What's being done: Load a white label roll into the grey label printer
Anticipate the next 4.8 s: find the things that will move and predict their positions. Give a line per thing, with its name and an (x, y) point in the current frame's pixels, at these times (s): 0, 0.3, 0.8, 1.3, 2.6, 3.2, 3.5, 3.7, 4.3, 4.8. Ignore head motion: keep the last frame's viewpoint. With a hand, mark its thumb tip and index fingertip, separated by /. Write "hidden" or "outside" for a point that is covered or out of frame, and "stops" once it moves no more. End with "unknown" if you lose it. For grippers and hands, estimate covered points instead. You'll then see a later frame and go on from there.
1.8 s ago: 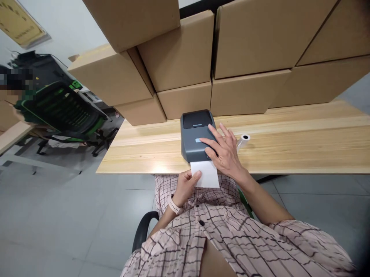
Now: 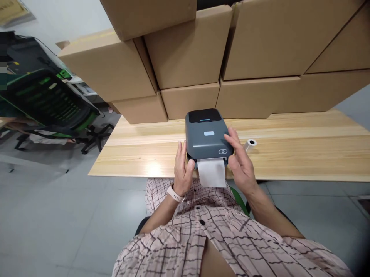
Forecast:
grey label printer with hinged lid: (207, 136) (208, 135) (203, 119) stops
large white label roll: hidden (204, 139) (204, 139) (202, 134) (227, 121) stops
small white paper roll with black core: (250, 145) (250, 145) (250, 145) (250, 145) (250, 145) (249, 145) (338, 165) (206, 141) (201, 142) (201, 143)
left hand: (193, 160)/(186, 142) (184, 145)/(183, 128) (192, 139)/(188, 133) (191, 140)/(188, 133) (188, 140)/(189, 131) (188, 141)/(188, 131) (189, 141)/(188, 130) (189, 141)/(188, 131) (189, 141)/(187, 131) (192, 137)/(186, 128)
right hand: (230, 156)/(225, 134) (232, 136)/(223, 109) (211, 49)/(213, 38) (201, 136)/(196, 125) (223, 126)/(222, 108) (247, 153)/(243, 147) (324, 166)/(283, 159) (209, 145)/(199, 140) (202, 153)/(197, 155) (202, 163)/(195, 157)

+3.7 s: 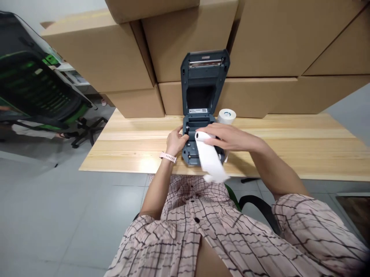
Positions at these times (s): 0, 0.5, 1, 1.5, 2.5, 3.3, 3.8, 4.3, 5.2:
grey label printer with hinged lid: (201, 112) (201, 112) (201, 112) (201, 112) (201, 112) (203, 136) (202, 138) (204, 137) (205, 123)
left hand: (186, 137)/(185, 127) (186, 137)/(185, 127) (189, 133)/(183, 124) (191, 132)/(182, 123) (184, 143)/(177, 136) (195, 142)/(186, 130) (186, 158)/(183, 156) (208, 167)/(205, 175) (177, 118)/(184, 111)
right hand: (207, 142)/(197, 136) (199, 150)/(194, 151) (199, 160)/(192, 153) (200, 160)/(194, 154) (249, 46)/(229, 45) (213, 143)/(223, 122) (214, 142)/(224, 122) (212, 144)/(215, 127) (236, 121)/(234, 92)

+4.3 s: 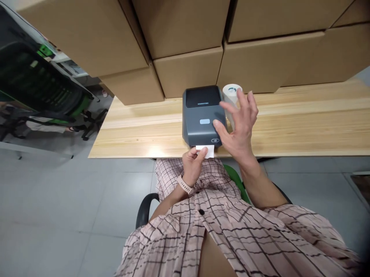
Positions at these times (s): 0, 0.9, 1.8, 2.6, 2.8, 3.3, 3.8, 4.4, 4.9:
grey label printer with hinged lid: (203, 117) (204, 100) (201, 90) stops
large white label roll: (231, 94) (231, 94) (231, 94) (231, 94) (231, 94) (228, 95) (202, 114) (199, 111) (201, 114)
small white paper roll with black core: (202, 120) (202, 120) (201, 119) (255, 116) (251, 116) stops
left hand: (209, 147)/(206, 157) (173, 96)/(181, 89) (191, 116)/(183, 105) (185, 117)/(183, 105) (184, 117)/(183, 105) (184, 117)/(180, 102) (185, 116)/(181, 102) (185, 116)/(182, 104) (185, 115)/(182, 107)
right hand: (213, 123)/(215, 105) (238, 91)/(237, 57) (196, 117)/(194, 118) (254, 121)/(250, 109) (255, 118)/(251, 99) (226, 99)/(223, 89) (199, 124)/(194, 113) (195, 127)/(189, 117) (192, 146)/(189, 132)

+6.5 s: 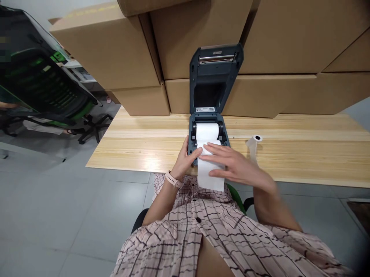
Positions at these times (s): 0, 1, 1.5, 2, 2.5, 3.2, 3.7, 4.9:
grey label printer with hinged lid: (209, 110) (211, 135) (210, 137) (210, 137) (210, 137) (210, 136) (213, 122) (209, 111)
left hand: (204, 147)/(193, 132) (197, 157)/(177, 137) (198, 148)/(184, 134) (200, 170)/(196, 178) (206, 174)/(196, 189) (199, 161)/(188, 141) (181, 117)/(187, 104) (192, 136)/(192, 127)
right hand: (208, 174)/(198, 157) (224, 150)/(221, 135) (223, 153)/(229, 133) (224, 152)/(230, 132) (215, 152)/(209, 143) (231, 156)/(231, 138) (242, 106)/(244, 77) (204, 140)/(194, 121)

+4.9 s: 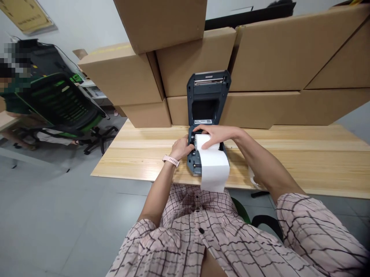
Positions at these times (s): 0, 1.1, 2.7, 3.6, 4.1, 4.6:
large white label roll: (206, 142) (232, 132) stops
small white paper roll with black core: (253, 149) (253, 149) (203, 149) (204, 148) stops
left hand: (191, 145)/(192, 137) (191, 146)/(192, 136) (193, 145)/(190, 136) (197, 142)/(190, 134) (202, 155)/(193, 138) (204, 157)/(192, 136)
right hand: (202, 149)/(193, 132) (253, 142)/(245, 133) (200, 157)/(200, 158) (203, 162)/(199, 159) (206, 165)/(201, 163) (232, 69)/(222, 67)

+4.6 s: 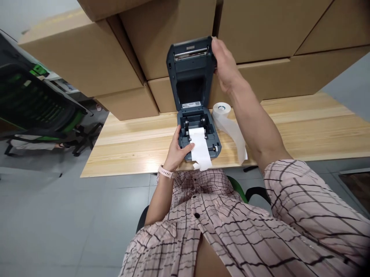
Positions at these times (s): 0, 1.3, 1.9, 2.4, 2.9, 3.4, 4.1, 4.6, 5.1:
grey label printer with hinged lid: (193, 105) (197, 130) (197, 131) (199, 125) (197, 113) (195, 108) stops
small white paper roll with black core: (197, 132) (197, 132) (197, 132) (197, 132) (197, 132) (197, 132) (253, 127) (250, 123) (240, 123)
left hand: (195, 143)/(181, 123) (194, 164)/(201, 175) (187, 160)/(194, 172) (175, 142)/(176, 133) (186, 129)/(180, 118) (187, 130)/(180, 118) (179, 132)/(178, 117) stops
right hand: (215, 38)/(204, 37) (208, 137)/(214, 114) (201, 143)/(197, 139) (229, 139)/(225, 117) (208, 101)/(201, 92) (197, 97)/(193, 93) (250, 129)/(235, 116) (247, 126)/(246, 113) (228, 120)/(219, 106)

